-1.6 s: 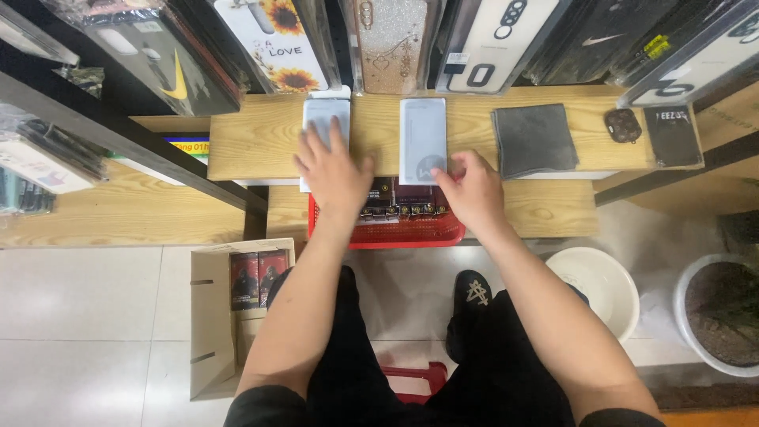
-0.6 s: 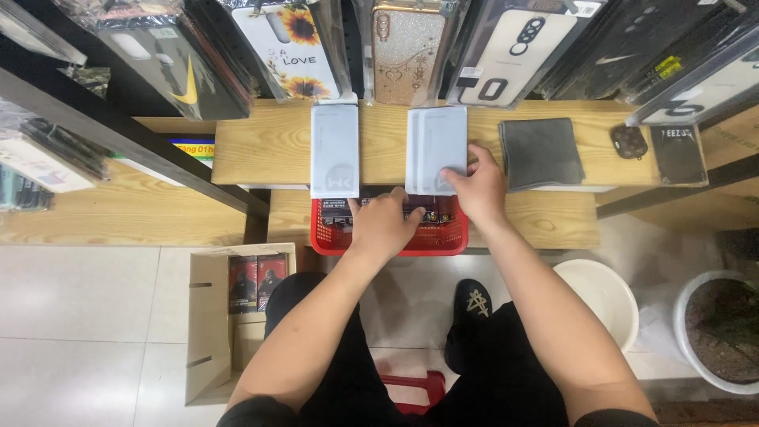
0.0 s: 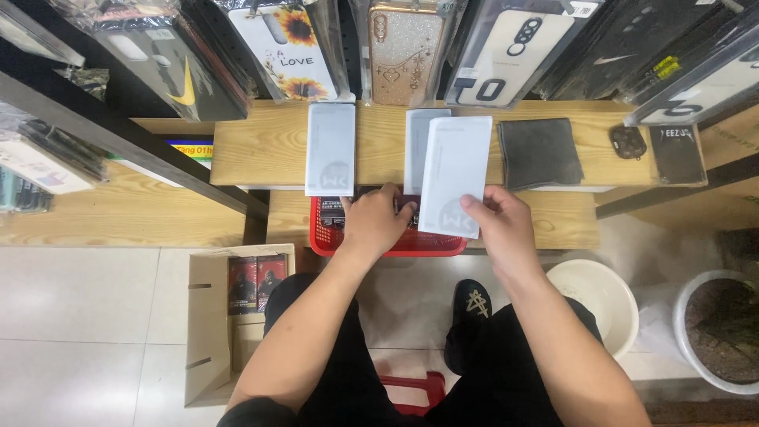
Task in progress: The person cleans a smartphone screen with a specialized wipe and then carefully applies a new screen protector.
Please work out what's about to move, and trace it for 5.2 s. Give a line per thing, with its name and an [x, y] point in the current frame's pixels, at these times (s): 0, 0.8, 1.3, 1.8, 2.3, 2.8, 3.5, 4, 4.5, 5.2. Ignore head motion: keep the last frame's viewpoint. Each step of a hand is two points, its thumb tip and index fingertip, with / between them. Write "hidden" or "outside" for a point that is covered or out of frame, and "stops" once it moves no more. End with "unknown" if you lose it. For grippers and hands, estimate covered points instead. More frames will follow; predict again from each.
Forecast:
white paper sleeve with grey logo: [455, 177] [443, 183] [438, 185] [432, 186] [408, 217] [415, 250] [398, 250] [447, 298] [453, 303] [448, 312]
black screen protector with wing emblem: hidden hidden hidden hidden hidden hidden [400, 231] [454, 278] [468, 250] [505, 206]
left hand: [409, 209]/[399, 202] [354, 177]/[323, 146] [351, 176]/[325, 150] [366, 153]/[342, 131] [386, 185]/[454, 192] [395, 223]/[455, 245] [380, 215]/[440, 227] [436, 264]/[490, 282] [444, 269]/[503, 299] [446, 291]/[493, 304]
right hand: [462, 200]/[464, 199] [454, 207]/[456, 207] [452, 209]/[452, 210] [448, 212]/[444, 207] [404, 248]/[405, 270] [396, 284]/[408, 300] [454, 239]/[446, 240] [468, 221]/[471, 227] [504, 195]/[454, 183] [564, 146]/[518, 142]

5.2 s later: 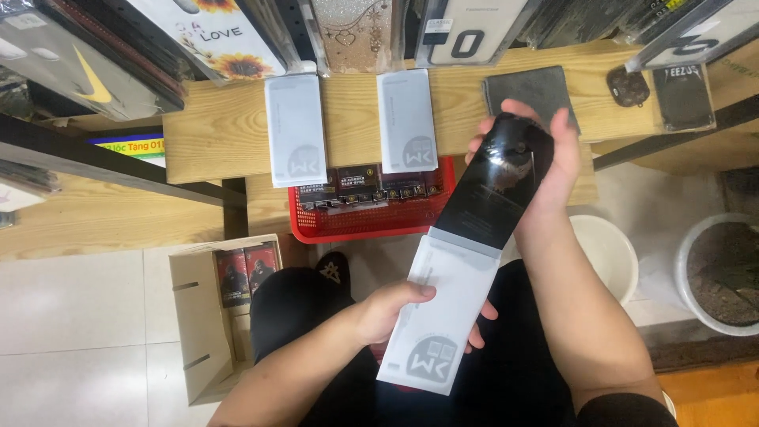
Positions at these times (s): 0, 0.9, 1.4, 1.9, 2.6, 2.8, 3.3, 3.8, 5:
white paper sleeve with grey logo: [439, 313] [408, 278] [387, 258] [348, 238] [378, 256] [389, 262] [359, 244] [350, 243] [400, 257]
black screen protector with wing emblem: [496, 186] [415, 272] [388, 252] [354, 234] [380, 253] [393, 262] [362, 245] [354, 242] [401, 256]
left hand: [434, 294]/[489, 297] [376, 223]/[452, 246] [347, 210]/[414, 205] [302, 196]/[367, 184] [341, 212]/[404, 205] [358, 216]/[420, 213] [315, 199]/[378, 194] [300, 201]/[380, 202] [359, 209]/[424, 212]
right hand: [562, 110]/[506, 109] [469, 178]/[417, 169] [407, 244]/[387, 186] [378, 340]/[342, 285] [407, 280]/[383, 210] [414, 258]/[395, 189] [377, 360]/[337, 302] [377, 379]/[333, 332] [396, 362]/[365, 302]

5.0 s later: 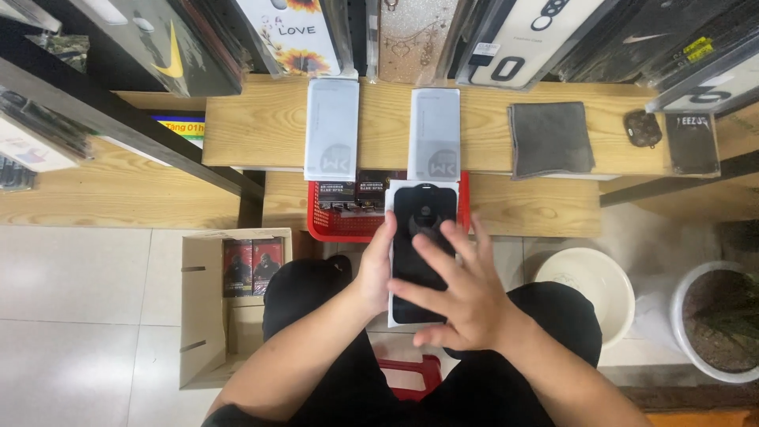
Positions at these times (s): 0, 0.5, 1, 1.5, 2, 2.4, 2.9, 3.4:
white paper sleeve with grey logo: [421, 254] [411, 251] [425, 275] [426, 271] [424, 259] [394, 233] [367, 215] [369, 214]
black screen protector with wing emblem: [422, 253] [413, 251] [434, 276] [433, 270] [427, 261] [396, 233] [368, 217] [368, 215]
left hand: [388, 204]/[447, 214] [375, 188]/[441, 204] [433, 227]/[468, 231] [423, 226]/[461, 222] [399, 212]/[441, 218] [357, 188]/[419, 192] [326, 180]/[385, 174] [321, 179]/[392, 176]
right hand: [411, 351]/[386, 290] [407, 334]/[379, 284] [444, 285]/[429, 223] [457, 262]/[454, 198] [464, 261]/[460, 187] [447, 293]/[424, 222] [458, 338]/[413, 270] [441, 345]/[408, 288]

